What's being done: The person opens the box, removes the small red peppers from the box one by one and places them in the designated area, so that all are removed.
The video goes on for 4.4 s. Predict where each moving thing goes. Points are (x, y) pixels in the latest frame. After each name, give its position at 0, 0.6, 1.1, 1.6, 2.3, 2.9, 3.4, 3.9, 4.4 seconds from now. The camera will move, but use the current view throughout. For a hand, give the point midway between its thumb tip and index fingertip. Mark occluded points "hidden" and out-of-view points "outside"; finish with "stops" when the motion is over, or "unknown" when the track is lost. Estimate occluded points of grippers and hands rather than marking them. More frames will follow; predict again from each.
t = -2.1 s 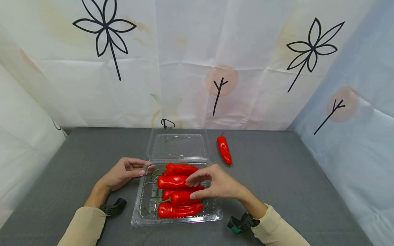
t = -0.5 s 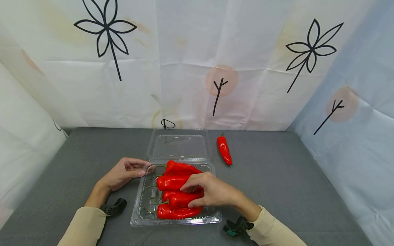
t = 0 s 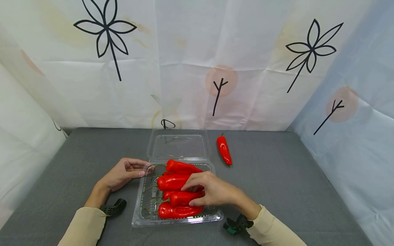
red pepper: (186, 199) (184, 198) (184, 196) (199, 172) (234, 145) (238, 150) (236, 151) stops
right hand: (184, 200) (182, 201) (182, 197) (197, 173) (234, 141) (238, 146) stops

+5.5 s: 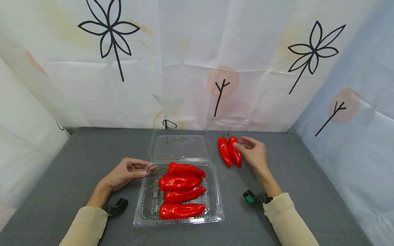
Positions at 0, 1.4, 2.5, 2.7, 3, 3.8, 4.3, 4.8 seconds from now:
red pepper: (186, 169) (186, 169) (186, 169) (184, 168) (186, 169) (187, 170) (192, 167) (206, 159)
right hand: (238, 141) (198, 162) (183, 168) (182, 170) (182, 170) (184, 171) (191, 167) (205, 159)

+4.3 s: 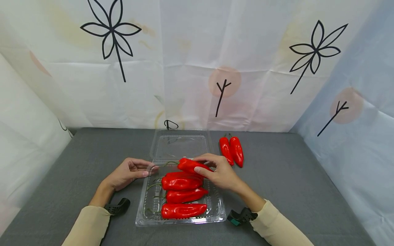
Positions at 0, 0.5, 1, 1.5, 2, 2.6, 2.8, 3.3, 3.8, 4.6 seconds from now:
red pepper: (194, 167) (207, 159) (223, 149) (239, 144) (251, 146) (249, 151) (248, 151) stops
right hand: (193, 167) (207, 159) (222, 149) (240, 140) (252, 141) (250, 146) (249, 146) stops

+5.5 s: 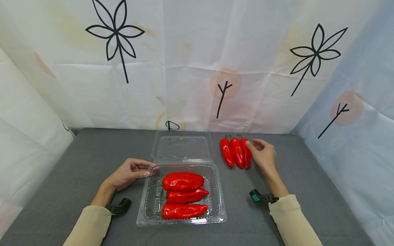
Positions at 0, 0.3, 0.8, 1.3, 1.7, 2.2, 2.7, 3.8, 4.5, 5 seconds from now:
right hand: (250, 141) (247, 141) (234, 143) (219, 151) (205, 162) (190, 176) (183, 183) (182, 186) (183, 188) (182, 189)

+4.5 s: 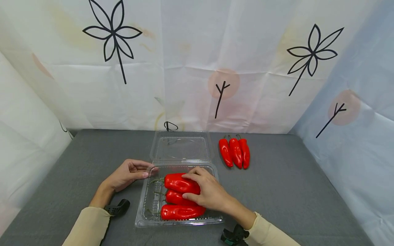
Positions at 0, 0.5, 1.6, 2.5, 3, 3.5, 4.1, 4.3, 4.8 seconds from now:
red pepper: (183, 184) (183, 185) (197, 168) (211, 158) (222, 150) (231, 145) (240, 142) (243, 141) (251, 140)
right hand: (181, 188) (180, 190) (195, 172) (210, 160) (222, 152) (231, 147) (240, 144) (244, 143) (252, 143)

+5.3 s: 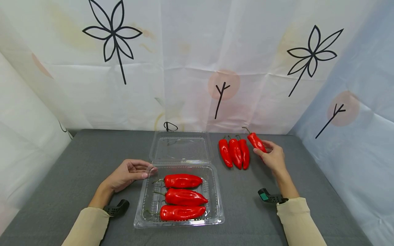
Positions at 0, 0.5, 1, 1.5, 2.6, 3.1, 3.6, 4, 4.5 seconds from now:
red pepper: (257, 143) (258, 149) (256, 152) stops
right hand: (259, 145) (258, 150) (256, 151) (255, 151) (259, 148) (258, 144) (251, 144) (244, 145) (233, 150)

